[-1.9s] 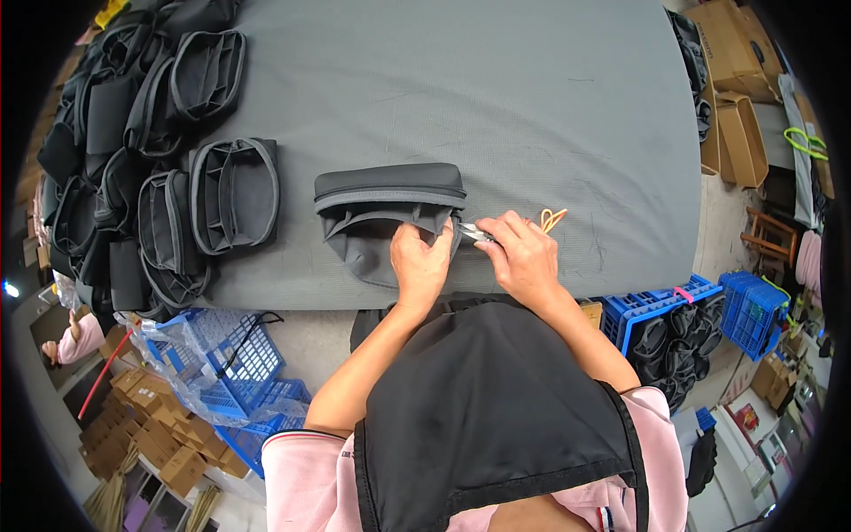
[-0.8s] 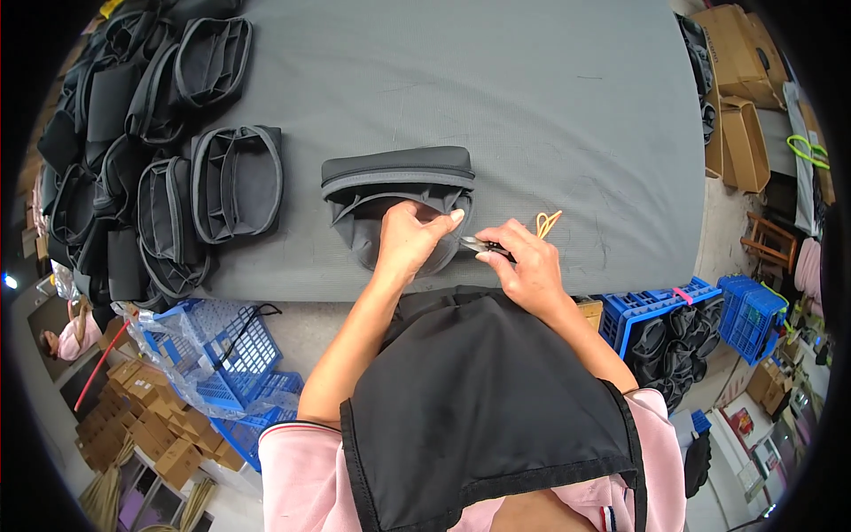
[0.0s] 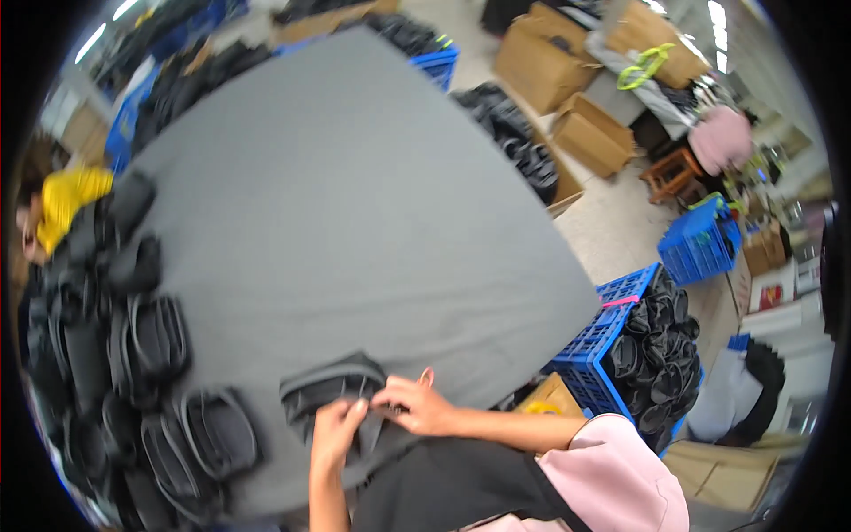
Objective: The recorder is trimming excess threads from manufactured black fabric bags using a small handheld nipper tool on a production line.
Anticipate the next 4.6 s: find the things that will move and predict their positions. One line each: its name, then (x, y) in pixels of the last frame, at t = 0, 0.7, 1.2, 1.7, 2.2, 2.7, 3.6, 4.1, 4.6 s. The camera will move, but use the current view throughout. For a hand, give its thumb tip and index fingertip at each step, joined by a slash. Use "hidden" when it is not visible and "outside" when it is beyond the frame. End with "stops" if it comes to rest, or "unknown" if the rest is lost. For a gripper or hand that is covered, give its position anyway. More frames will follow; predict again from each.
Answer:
black fabric organizer bag: (332, 396) (364, 390) (358, 432) (353, 417) (353, 417) (358, 430) (338, 421) (325, 401) (347, 421)
thread nipper with orange cord: (390, 408) (400, 426) (406, 436) (429, 402) (415, 416) (434, 413) (420, 409) (391, 383) (415, 375)
left hand: (368, 404)/(365, 409) (387, 441)/(385, 434) (407, 451)/(405, 441) (401, 433)/(390, 421) (405, 433)/(394, 422) (382, 437)/(396, 429) (310, 394)/(327, 381) (371, 396)/(362, 395) (382, 384)/(370, 396)
right hand: (388, 412)/(380, 402) (401, 429)/(408, 424) (383, 411)/(403, 412) (421, 412)/(418, 394) (425, 418)/(414, 408) (426, 423)/(414, 409) (410, 426)/(409, 402) (376, 390)/(386, 380) (396, 391)/(399, 375)

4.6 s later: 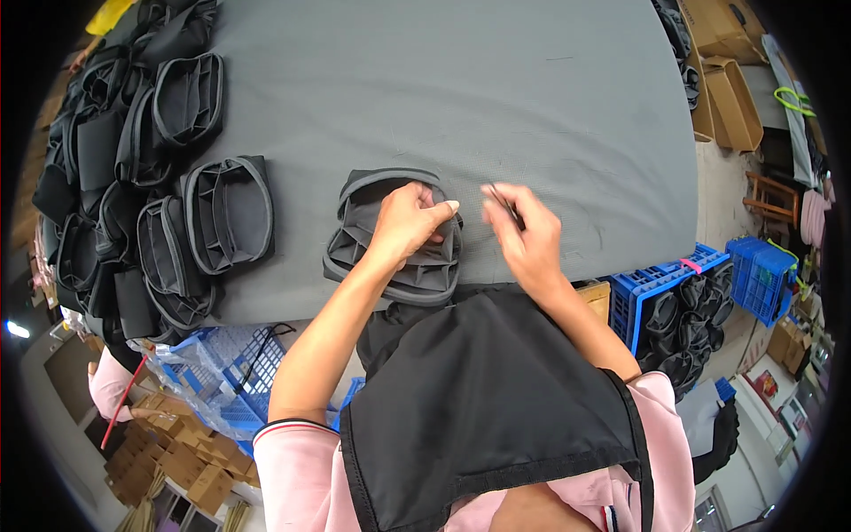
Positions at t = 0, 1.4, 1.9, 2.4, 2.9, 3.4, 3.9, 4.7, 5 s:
black fabric organizer bag: (394, 237) (382, 243) (396, 244) (401, 251) (402, 254) (400, 252) (407, 249) (408, 265) (409, 266)
thread nipper with orange cord: (508, 207) (465, 210) (480, 218) (479, 243) (472, 245) (458, 198) (488, 205) (475, 231) (470, 225)
left hand: (456, 204)/(433, 214) (427, 252)/(410, 242) (447, 232)/(428, 233) (455, 231)/(436, 237) (456, 234)/(436, 239) (454, 236)/(436, 237) (470, 244)/(452, 234) (451, 263)/(444, 245) (453, 266)/(447, 249)
right hand: (476, 217)/(487, 199) (444, 228)/(452, 220) (469, 226)/(474, 212) (487, 250)/(491, 236) (487, 251)/(490, 243) (446, 221)/(461, 210) (472, 208)/(482, 194) (480, 240)/(471, 220) (483, 232)/(469, 215)

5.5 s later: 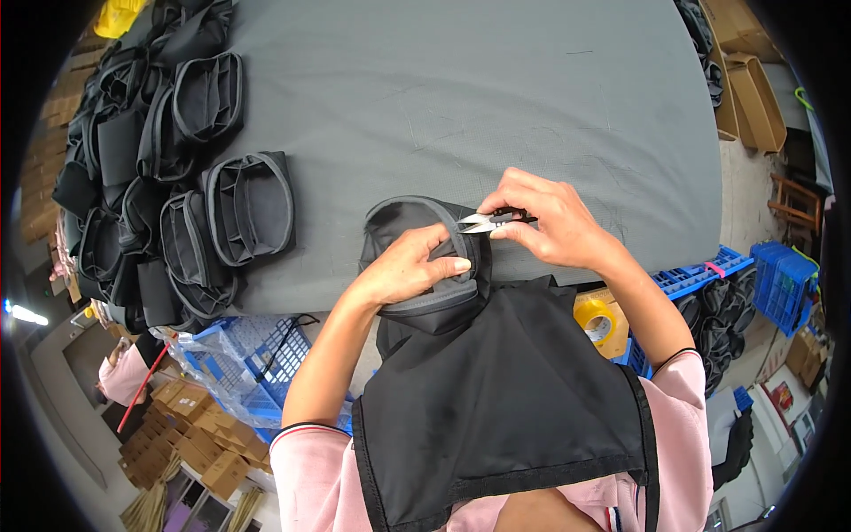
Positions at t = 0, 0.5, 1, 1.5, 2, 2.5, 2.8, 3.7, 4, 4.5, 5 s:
black fabric organizer bag: (425, 262) (425, 262) (426, 263) (430, 258) (435, 255) (463, 247) (153, 191) hidden hidden hidden hidden
thread nipper with orange cord: (491, 221) (490, 228) (482, 230) (510, 248) (498, 263) (543, 245) (554, 214) (615, 255) (669, 265) (653, 207) (619, 182)
left hand: (471, 264)/(467, 244) (468, 261)/(460, 247) (470, 266)/(462, 249) (462, 237)/(464, 221) (466, 232)/(471, 212) (468, 236)/(486, 218) (123, 200)/(128, 190) unknown
right hand: (505, 231)/(492, 211) (500, 237)/(495, 218) (491, 239)/(489, 221) (511, 258)/(508, 237) (505, 269)/(504, 252) (540, 251)/(545, 232) (541, 225)/(546, 203) (593, 249)/(587, 246) (656, 255)/(653, 249) (648, 216)/(644, 190) (635, 205)/(627, 176)

